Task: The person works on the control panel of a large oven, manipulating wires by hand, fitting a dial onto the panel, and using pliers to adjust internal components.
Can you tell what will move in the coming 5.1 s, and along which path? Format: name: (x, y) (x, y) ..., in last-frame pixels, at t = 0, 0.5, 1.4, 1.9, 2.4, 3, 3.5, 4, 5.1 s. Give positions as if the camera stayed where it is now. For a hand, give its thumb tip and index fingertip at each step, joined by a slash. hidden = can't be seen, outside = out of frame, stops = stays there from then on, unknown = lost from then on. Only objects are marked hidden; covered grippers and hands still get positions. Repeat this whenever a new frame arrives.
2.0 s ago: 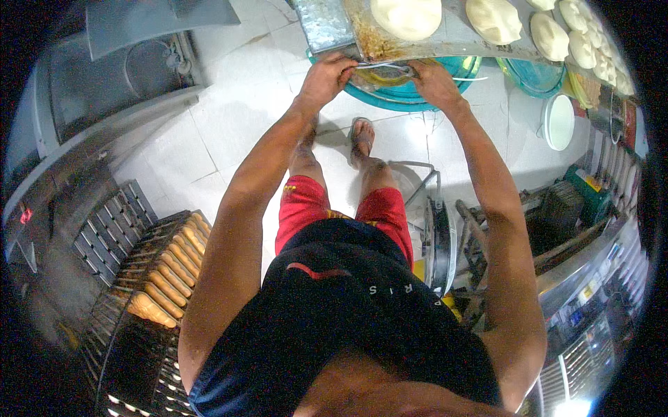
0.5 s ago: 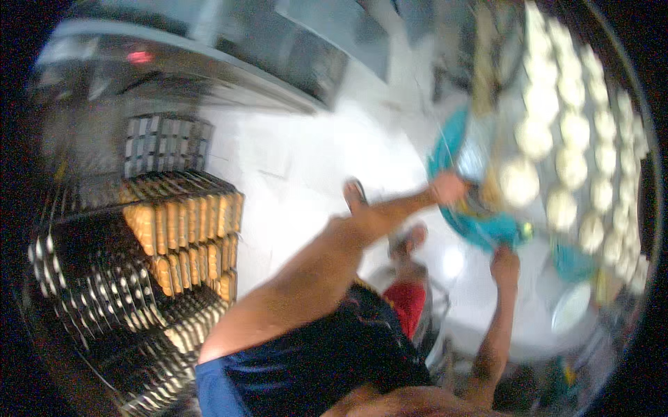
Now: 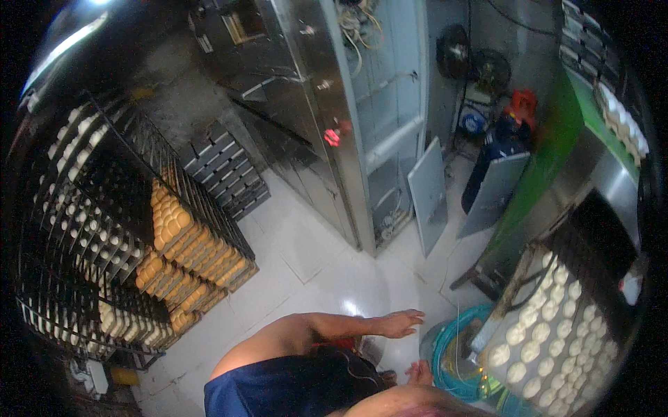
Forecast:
white cable tie: (365, 362) (366, 127) (326, 21) (321, 17) (323, 14) (325, 16) outside outside outside
red and green push-button head: hidden outside outside outside outside (256, 0) (253, 22) (269, 2) (289, 100)
black ring nut: hidden outside outside outside outside outside outside outside (296, 77)
left hand: (413, 332)/(422, 324) (303, 154)/(300, 139) outside outside outside outside (251, 7)/(254, 10) outside (304, 99)/(299, 70)
right hand: (415, 367)/(414, 367) (386, 77)/(374, 82) outside outside outside outside outside outside outside

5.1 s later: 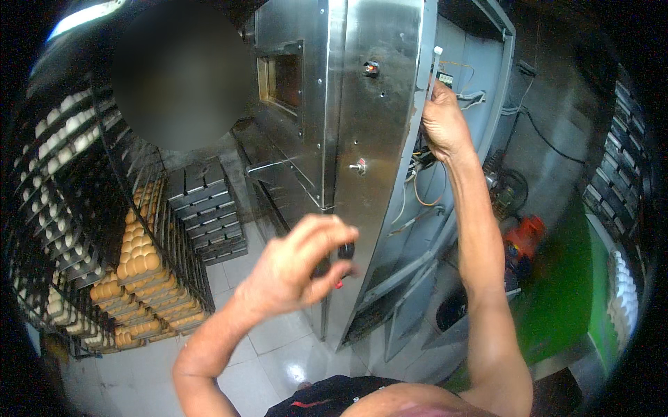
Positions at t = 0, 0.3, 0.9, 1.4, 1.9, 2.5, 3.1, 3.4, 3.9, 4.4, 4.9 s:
white cable tie: (431, 89) (441, 141) (408, 367) outside outside outside outside outside (453, 235) (427, 161) (424, 160)
red and green push-button head: (322, 267) (332, 297) (383, 367) (468, 408) (477, 406) (487, 397) (489, 398) (491, 398) (491, 398) hidden hidden
black ring nut: (347, 250) (354, 285) (404, 365) hidden hidden hidden hidden hidden hidden hidden hidden
left hand: (341, 269)/(352, 232) (355, 299)/(360, 269) (395, 374)/(407, 359) (467, 413)/(477, 402) (477, 409)/(483, 402) (485, 401)/(496, 387) (477, 406)/(493, 397) (474, 410)/(486, 400) (367, 89)/(357, 55) (366, 82)/(371, 58) (376, 83)/(373, 58)
right hand: (401, 89)/(396, 72) (431, 97)/(429, 82) (391, 370)/(393, 365) outside outside outside outside outside (478, 168)/(463, 152) (422, 81)/(407, 72) (419, 83)/(401, 76)

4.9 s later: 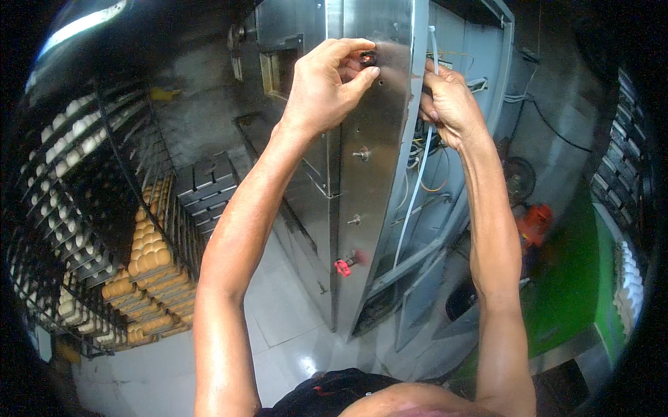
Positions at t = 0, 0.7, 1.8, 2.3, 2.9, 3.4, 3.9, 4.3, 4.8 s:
white cable tie: (427, 146) (460, 192) (461, 181) (458, 154) (468, 83) (415, 175) (405, 185) (399, 181) (394, 166)
left hand: (375, 71)/(371, 47) (372, 67)/(371, 49) (364, 41)/(358, 36) (362, 42)/(360, 38) (362, 34)/(357, 28) (368, 37)/(364, 20) (369, 38)/(364, 25) (370, 39)/(368, 24) (374, 41)/(365, 21)
right hand: (419, 70)/(401, 64) (465, 99)/(447, 76) (407, 114)/(406, 102) (425, 124)/(412, 126) (604, 109)/(580, 68) (430, 112)/(418, 141) (419, 138)/(412, 163) (421, 126)/(408, 145) (395, 63)/(411, 75)

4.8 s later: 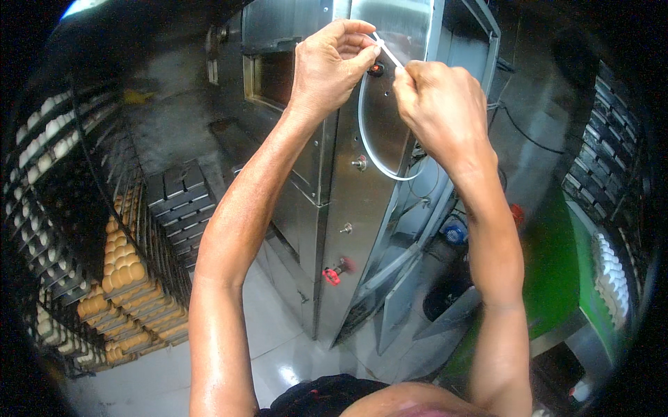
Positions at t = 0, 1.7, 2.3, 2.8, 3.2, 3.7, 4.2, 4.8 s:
white cable tie: (391, 175) (439, 78) (435, 111) (412, 144) (399, 144) (387, 139) (397, 96) (412, 114)
left hand: (376, 50)/(368, 30) (387, 75)/(393, 60) (390, 100)/(402, 88) (373, 92)/(383, 83) (374, 89)/(382, 79) (368, 87)/(375, 77) (372, 89)/(379, 77) (371, 75)/(379, 58)
right hand: (401, 75)/(413, 87) (544, 61)/(522, 41) (538, 129)/(526, 104) (511, 273)/(480, 268) (407, 184)/(401, 172) (388, 152)/(418, 136) (405, 117)/(408, 103) (421, 133)/(426, 124)

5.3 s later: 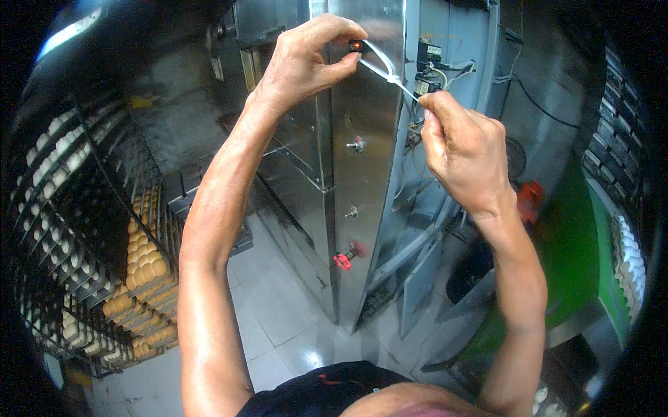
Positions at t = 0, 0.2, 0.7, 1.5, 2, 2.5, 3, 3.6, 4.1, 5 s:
white cable tie: (415, 98) (419, 100) (438, 121) (407, 84) (394, 113) (398, 111) (393, 116) (381, 123) (373, 123) (371, 119)
left hand: (353, 54)/(361, 32) (351, 55)/(360, 32) (347, 56)/(358, 35) (350, 56)/(352, 38) (353, 57)/(356, 41) (355, 60)/(366, 41) (358, 60)/(357, 41) (359, 59)/(358, 40) (369, 59)/(359, 41) (367, 64)/(367, 39)
right hand: (425, 119)/(431, 113) (434, 121)/(438, 114) (447, 135)/(453, 147) (428, 90)/(434, 112) (405, 136)/(415, 154) (421, 139)/(414, 153) (409, 155)/(398, 163) (341, 176)/(361, 179) (324, 169)/(343, 176) (327, 161)/(341, 170)

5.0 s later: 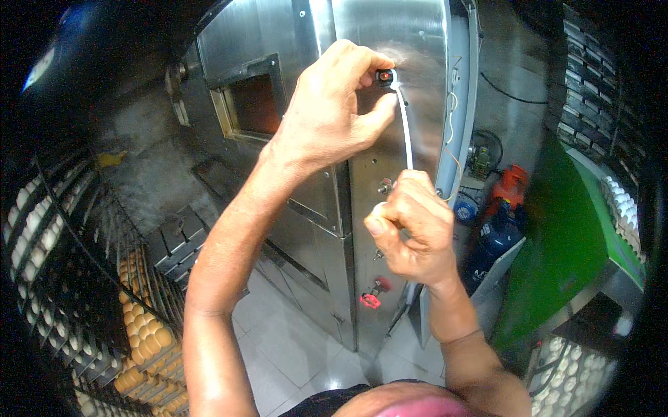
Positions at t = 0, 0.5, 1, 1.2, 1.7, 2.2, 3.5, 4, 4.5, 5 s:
white cable tie: (409, 162) (414, 152) (417, 148) (409, 155) (406, 165) (397, 185) (416, 195) (398, 207) (395, 225) (380, 217)
left hand: (388, 94)/(387, 66) (383, 94)/(387, 68) (383, 91)/(385, 69) (384, 90)/(386, 70) (376, 89)/(383, 67) (361, 94)/(346, 67) (377, 92)/(357, 74) (385, 111)/(371, 107) (390, 118)/(385, 123) (444, 153)/(428, 152)
right hand: (367, 217)/(384, 223) (406, 232)/(410, 228) (386, 194)/(384, 192) (370, 205)/(373, 204) (359, 227)/(379, 229) (414, 299)/(412, 271) (410, 66)/(394, 65) (440, 57)/(409, 64) (401, 62)/(392, 70) (415, 60)/(409, 69)

